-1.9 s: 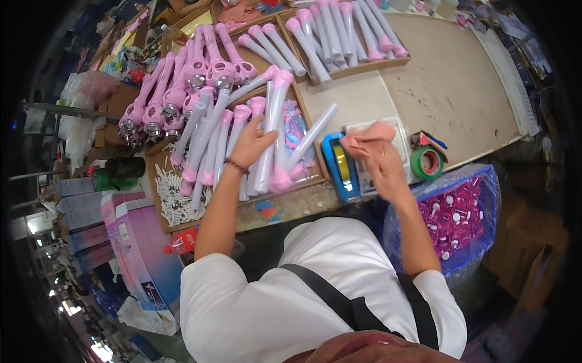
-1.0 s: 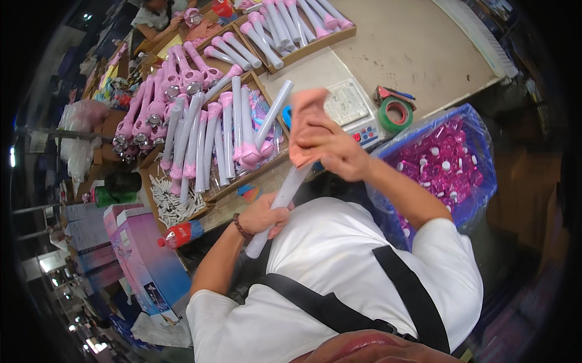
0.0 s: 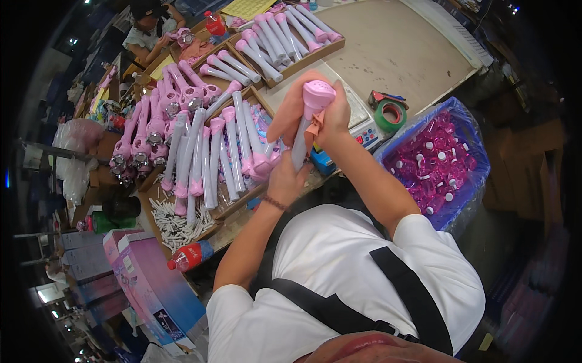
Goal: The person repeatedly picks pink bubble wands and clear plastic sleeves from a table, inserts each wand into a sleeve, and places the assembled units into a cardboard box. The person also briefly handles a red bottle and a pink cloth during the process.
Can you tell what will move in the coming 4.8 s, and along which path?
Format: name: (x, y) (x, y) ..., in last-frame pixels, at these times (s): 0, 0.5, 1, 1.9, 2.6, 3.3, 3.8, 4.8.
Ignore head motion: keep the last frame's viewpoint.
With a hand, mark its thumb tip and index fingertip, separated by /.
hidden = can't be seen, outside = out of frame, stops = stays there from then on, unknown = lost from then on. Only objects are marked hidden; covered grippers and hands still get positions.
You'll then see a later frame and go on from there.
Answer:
salmon pink cloth: (293, 111) (274, 98) (272, 116) (346, 155) (365, 148) (363, 125) (378, 136) (307, 166)
white wand with pink cap: (305, 132) (289, 115) (285, 109) (289, 101) (251, 71) (245, 62) stops
white wand with pink cap: (273, 145) (273, 145) (273, 145) (273, 145) (273, 145) (277, 124) (258, 112) (267, 192)
left hand: (304, 166)/(294, 150) (297, 164)/(279, 158) (306, 167)/(287, 160) (292, 95)/(288, 97) (264, 75)/(261, 77) (283, 137)/(272, 135) (245, 119)/(243, 100) (275, 211)/(269, 192)
right hand: (338, 80)/(311, 80) (314, 76)/(310, 58) (268, 111)/(269, 88) (351, 137)/(341, 126) (379, 128)/(370, 126) (386, 114)/(367, 113) (398, 121)/(382, 117) (298, 144)/(295, 155)

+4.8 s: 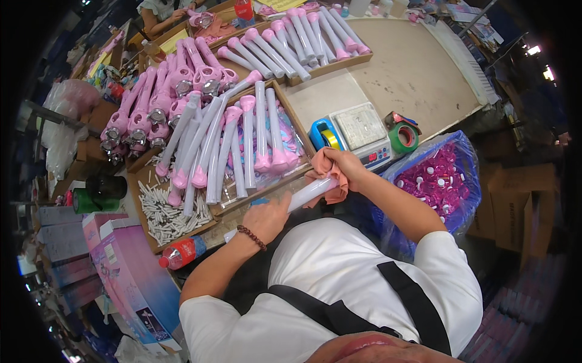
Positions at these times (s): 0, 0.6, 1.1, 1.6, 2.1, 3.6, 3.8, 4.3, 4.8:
salmon pink cloth: (329, 176) (307, 124) (334, 97) (312, 145) (345, 200) (369, 140) (376, 145) (377, 115) (339, 156)
white wand with pink cap: (296, 200) (317, 152) (336, 127) (333, 111) (300, 167) (285, 52) stops
white wand with pink cap: (275, 129) (275, 129) (275, 129) (275, 129) (275, 129) (265, 127) (261, 117) (317, 136) (313, 180)
left hand: (288, 216)/(284, 197) (307, 185)/(299, 168) (319, 176)/(304, 165) (339, 181)/(320, 161) (264, 139)/(273, 140) (275, 132)/(259, 129) (267, 124)/(258, 122) (336, 127)/(326, 110) (319, 185)/(312, 173)
right hand: (324, 152)/(319, 163) (349, 102)/(333, 95) (388, 92)/(367, 81) (339, 119)/(333, 101) (343, 181)/(337, 190) (393, 124)/(375, 117) (397, 126)/(379, 119) (400, 107)/(384, 92) (345, 138)/(341, 158)

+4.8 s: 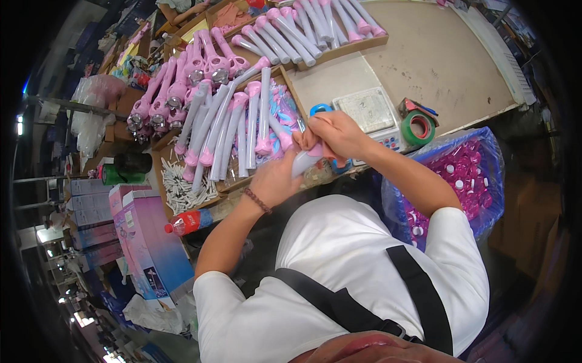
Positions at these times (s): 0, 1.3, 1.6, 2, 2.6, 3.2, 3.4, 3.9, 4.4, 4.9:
salmon pink cloth: (311, 142) (270, 134) (258, 164) (290, 199) (312, 185) (345, 173) (350, 154) (370, 144) (367, 146) (364, 142)
white wand with pink cap: (298, 165) (280, 134) (271, 149) (240, 138) (230, 132) (257, 127) (269, 107) (313, 66) (302, 32) (302, 32)
left hand: (300, 171)/(293, 158) (278, 161)/(271, 153) (237, 103)/(250, 96) (198, 90)/(202, 99) (232, 141)/(234, 113) (275, 143)/(266, 93) (337, 133)/(320, 103) (329, 83)/(324, 82) (277, 87)/(275, 86) (269, 126)/(258, 129)
right hand: (317, 125)/(314, 145) (280, 111)/(275, 100) (266, 129)/(251, 116) (288, 173)/(276, 177) (312, 154)/(294, 144) (348, 155)/(330, 134) (355, 143)/(345, 119) (378, 128)/(376, 120) (378, 135)/(378, 121) (385, 126)/(372, 113)

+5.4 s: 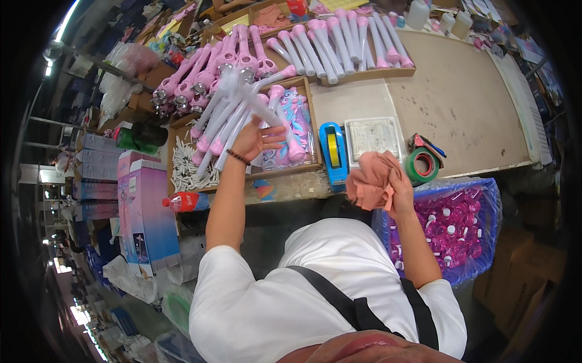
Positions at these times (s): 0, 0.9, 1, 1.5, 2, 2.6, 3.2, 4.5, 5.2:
salmon pink cloth: (373, 181) (252, 168) (241, 169) (257, 133) (256, 127) (282, 160) (375, 182) (385, 184) (380, 188)
white wand with pink cap: (257, 107) (258, 184) (245, 198) (272, 166) (285, 141) (304, 148) (344, 151) (360, 32) (360, 32)
white wand with pink cap: (288, 132) (288, 132) (288, 132) hidden hidden hidden hidden (285, 137) (274, 108)
left hand: (265, 118)/(272, 118) (260, 196)/(260, 173) (256, 196)/(261, 173) (269, 194)/(274, 183) (288, 165)/(276, 150) (268, 92)/(280, 91) (388, 168)/(384, 146) (291, 100)/(286, 102) (261, 112)/(281, 105)
right hand: (392, 166)/(384, 153) (259, 138)/(247, 154) (246, 141)/(236, 156) (291, 95)/(273, 102) (271, 115)/(273, 96) (296, 144)/(293, 141) (376, 164)/(369, 157) (396, 178)/(394, 170) (389, 179)/(385, 171)

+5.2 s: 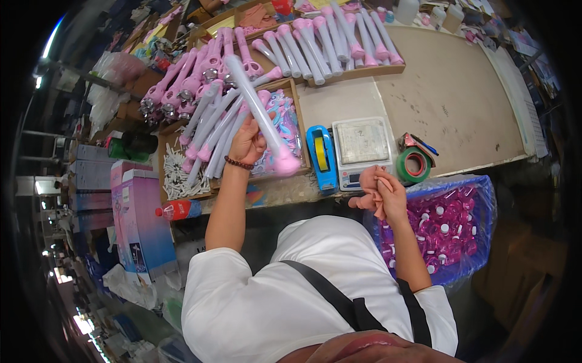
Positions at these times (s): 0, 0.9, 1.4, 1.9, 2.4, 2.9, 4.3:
salmon pink cloth: (370, 191) (259, 182) (261, 144) (286, 123) (268, 143) (263, 171) (387, 212)
white wand with pink cap: (259, 113) (236, 219) (268, 161) (290, 149) (284, 154) (272, 168) (354, 50)
left hand: (245, 120)/(265, 111) (270, 215)/(273, 207) (287, 174)/(283, 154) (288, 176)/(280, 170) (294, 179)/(279, 155) (244, 119)/(258, 107) (325, 21)/(338, 23)
right hand: (379, 181)/(375, 174) (261, 187)/(267, 193) (290, 136)/(280, 131) (328, 112)/(310, 108) (284, 126)/(297, 103) (269, 143)/(263, 149) (401, 200)/(399, 198)

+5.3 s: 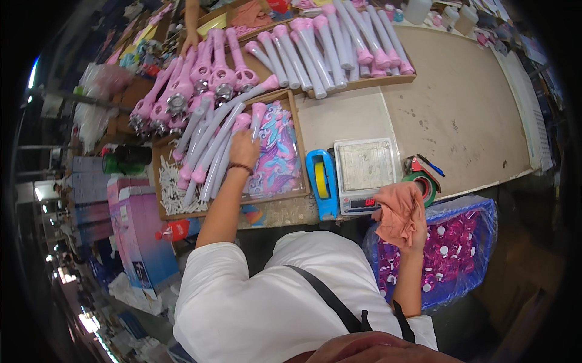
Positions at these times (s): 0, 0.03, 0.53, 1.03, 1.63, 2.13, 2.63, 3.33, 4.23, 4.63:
salmon pink cloth: (398, 212) (398, 213) (388, 218) (271, 220) (266, 209) (275, 163) (268, 181) (295, 242) (383, 234) (368, 227)
white wand with pink cap: (253, 139) (253, 139) (251, 142) (262, 253) (275, 213) (292, 182) (296, 166) (255, 174) (340, 167) (344, 106)
left hand: (258, 138)/(253, 132) (252, 144)/(246, 140) (253, 155)/(244, 154) (260, 273)/(265, 269) (260, 228)/(256, 221) (284, 223)/(279, 213) (294, 218)/(279, 197) (196, 129)/(218, 131) (349, 199)/(355, 165) (363, 140)/(361, 140)
right hand: (416, 207)/(408, 187) (417, 206)/(409, 187) (400, 215)/(399, 193) (289, 244)/(289, 239) (291, 180)/(276, 187) (333, 151)/(294, 145) (284, 172)/(281, 151) (297, 226)/(293, 230) (386, 221)/(409, 200) (378, 218)/(388, 201)

